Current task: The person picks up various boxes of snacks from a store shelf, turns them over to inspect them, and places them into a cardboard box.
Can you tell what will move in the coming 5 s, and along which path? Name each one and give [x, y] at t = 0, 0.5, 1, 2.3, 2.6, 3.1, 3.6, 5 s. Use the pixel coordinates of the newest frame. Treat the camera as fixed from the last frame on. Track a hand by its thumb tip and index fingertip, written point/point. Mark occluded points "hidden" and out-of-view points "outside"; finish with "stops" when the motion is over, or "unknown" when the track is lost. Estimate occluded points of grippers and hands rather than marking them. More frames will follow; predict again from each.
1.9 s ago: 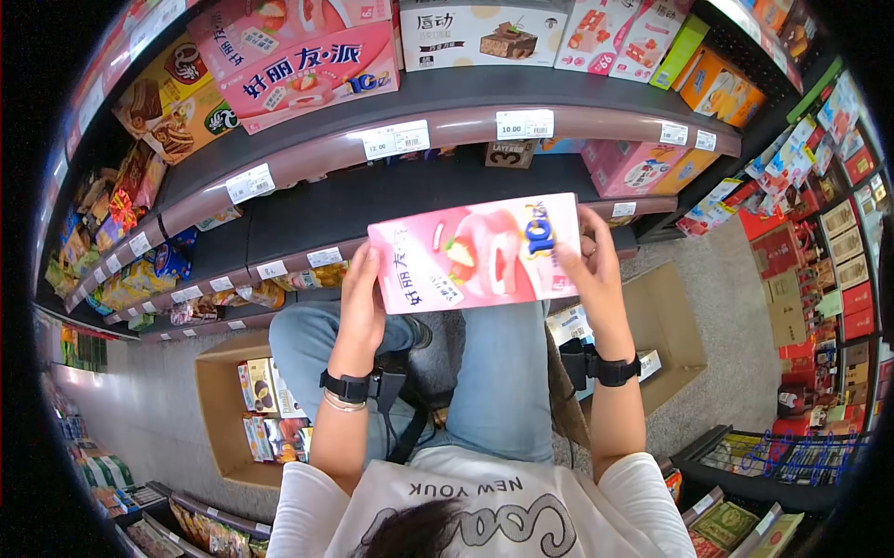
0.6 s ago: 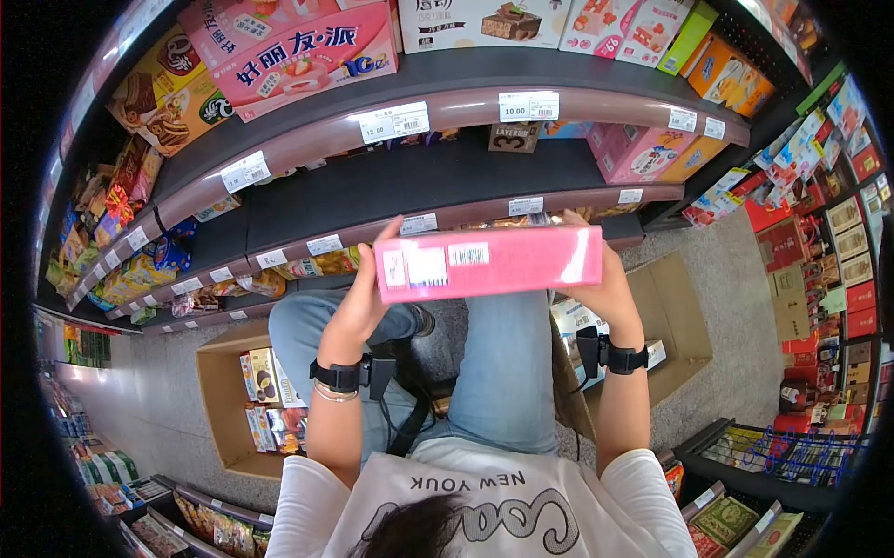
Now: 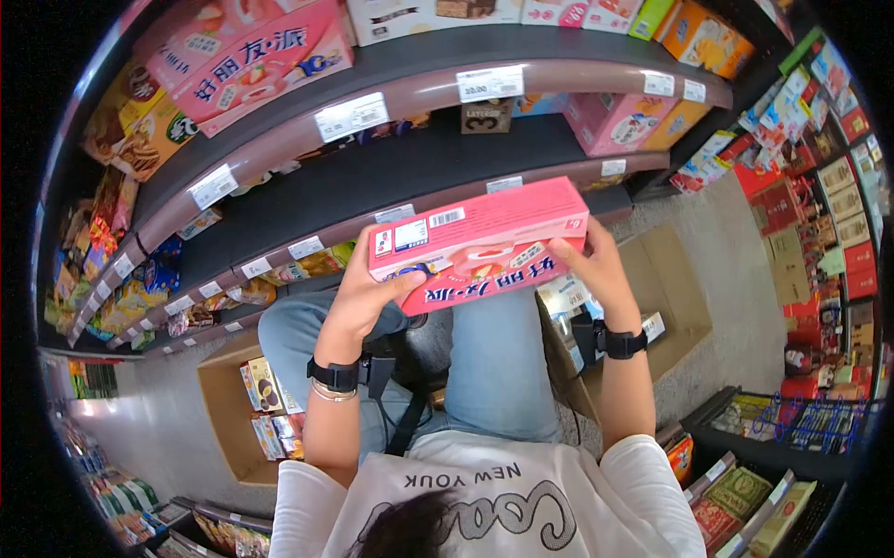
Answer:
pink strawberry pie box: [479, 247] [726, 262] [719, 274] [601, 305] [588, 315] [594, 307] [591, 312] [592, 318]
left hand: [423, 275]/[404, 228] [629, 307]/[644, 266] [619, 328]/[637, 303] [626, 273]/[623, 268] stops
right hand: [551, 241]/[554, 214] [704, 258]/[681, 249] [680, 283]/[676, 283] [596, 315]/[606, 315] [582, 315]/[601, 314] [587, 319]/[607, 313] [587, 334]/[612, 338] [589, 325]/[603, 322]

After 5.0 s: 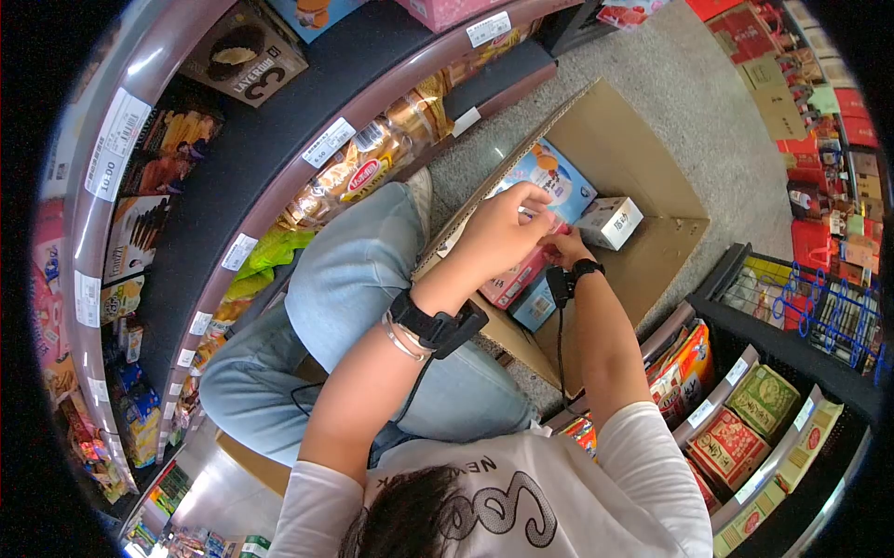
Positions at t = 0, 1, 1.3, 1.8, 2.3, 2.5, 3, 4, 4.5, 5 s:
pink dorayaki box: [447, 11] [447, 11] [447, 11] [447, 11] [447, 11] [447, 11] [447, 11] outside outside outside
left hand: [549, 216]/[546, 204] [553, 213]/[549, 201] [548, 215]/[545, 202] [546, 210]/[541, 196] [543, 209]/[538, 195] [546, 209]/[540, 196] [539, 214]/[534, 197] outside outside [486, 8]/outside
right hand: [540, 240]/[560, 224] [560, 238]/[580, 237] [562, 244]/[595, 248] [561, 244]/[595, 258] [549, 252]/[561, 258] [550, 250]/[561, 261] [565, 220]/[567, 228] outside outside outside

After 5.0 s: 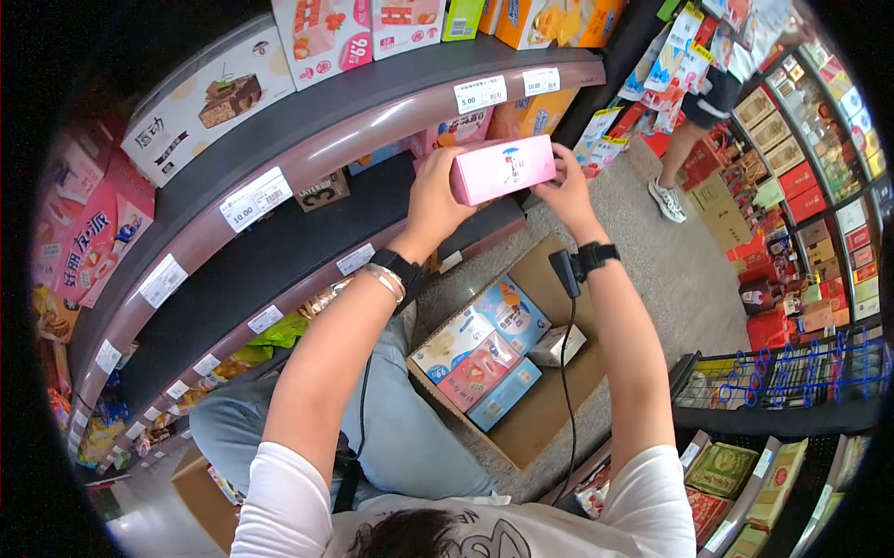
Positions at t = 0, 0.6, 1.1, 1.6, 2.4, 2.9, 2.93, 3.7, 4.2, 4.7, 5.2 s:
pink dorayaki box: [503, 169] [450, 222] [438, 302] [445, 299] [428, 274] [431, 275] [431, 275] [422, 299] [440, 295] [432, 282] [486, 285]
left hand: [478, 196]/[465, 150] [383, 288]/[355, 247] [357, 322]/[361, 298] [332, 347]/[365, 303] [370, 326]/[345, 286] [380, 340]/[325, 296] [374, 337]/[327, 296] [319, 317]/[333, 296] [352, 325]/[347, 292] [375, 321]/[326, 287] [420, 310]/[396, 279]
right hand: [531, 183]/[548, 146] [534, 271]/[538, 246] [511, 330]/[516, 287] [513, 354]/[533, 278] [524, 293]/[512, 259] [484, 301]/[506, 272] [486, 303]/[506, 271] [529, 302]/[504, 285] [524, 302]/[523, 274] [523, 302]/[534, 269] [577, 300]/[569, 281]

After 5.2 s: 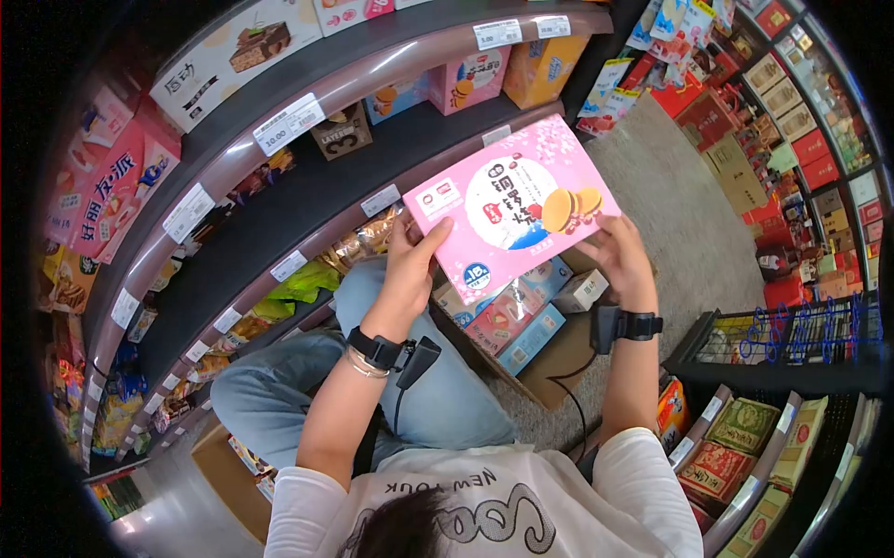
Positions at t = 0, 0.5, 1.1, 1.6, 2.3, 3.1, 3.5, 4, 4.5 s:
pink dorayaki box: [511, 209] [555, 253] [550, 254] [554, 254] [550, 259] [547, 252] [546, 255] [533, 255] [533, 255]
left hand: [449, 223]/[423, 202] [539, 232]/[512, 196] [544, 235]/[522, 199] [563, 242]/[553, 201] [536, 238]/[536, 210] [529, 256]/[538, 248] [519, 289]/[521, 289] [518, 276]/[518, 274] [516, 272]/[517, 273]
right hand: [601, 216]/[591, 201] [604, 229]/[597, 233] [588, 229]/[598, 236] [592, 249]/[574, 255] [566, 247]/[592, 264] [525, 270]/[549, 244] [530, 263]/[533, 246] [493, 281]/[503, 271] [490, 285]/[503, 268]

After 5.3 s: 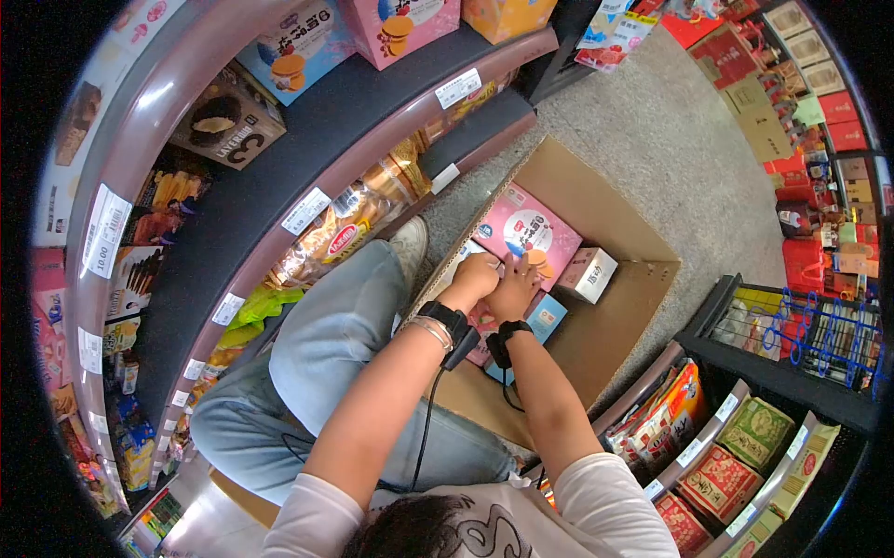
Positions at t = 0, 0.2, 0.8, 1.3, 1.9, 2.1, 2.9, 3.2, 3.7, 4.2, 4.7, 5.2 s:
open cardboard box: [542, 290] [542, 290] [542, 290] [542, 290] [542, 290] [542, 290] [542, 290] [542, 290] [531, 314] [529, 290] [513, 303] [519, 298]
open cardboard box: [247, 499] [247, 499] [247, 499] [247, 499] [247, 499] [247, 499] [279, 493] [280, 487] [279, 486] [268, 483] [264, 474] [259, 481]
left hand: [495, 269]/[497, 261] [495, 280]/[496, 269] [481, 280]/[486, 267] [217, 441]/[212, 414] outside unknown
right hand: [491, 278]/[514, 254] [489, 281]/[507, 258] [540, 282]/[536, 285] [290, 482]/[274, 455] outside/[215, 552] [220, 549]/[216, 540] [492, 457]/[493, 435] [459, 429]/[465, 401] [460, 416]/[468, 403] [452, 389]/[462, 377] [421, 387]/[424, 367] [456, 397]/[450, 373]

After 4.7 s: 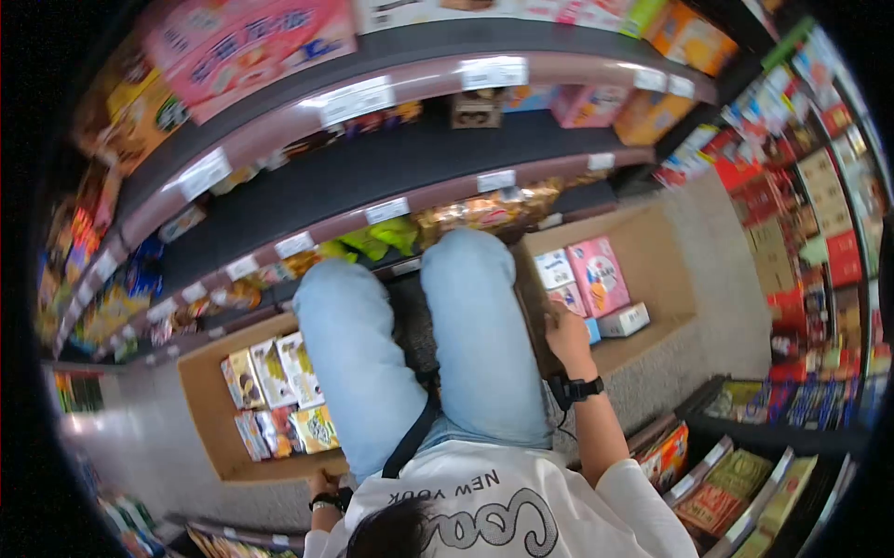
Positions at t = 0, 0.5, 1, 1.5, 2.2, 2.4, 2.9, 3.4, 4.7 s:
left hand: [321, 463]/[320, 458] [347, 471]/[341, 464] [344, 469]/[342, 465] [345, 472]/[346, 469] [305, 436]/[302, 433] [268, 381]/[257, 371] [364, 208]/[365, 196] [383, 212]/[386, 203] [394, 216]/[396, 208]
right hand: [547, 317]/[551, 304] [559, 339]/[560, 320] [559, 331]/[562, 314] [563, 322]/[566, 308] [566, 254]/[573, 235] [524, 173]/[539, 149] [472, 85]/[494, 75] [465, 80]/[483, 67] [487, 81]/[499, 68]

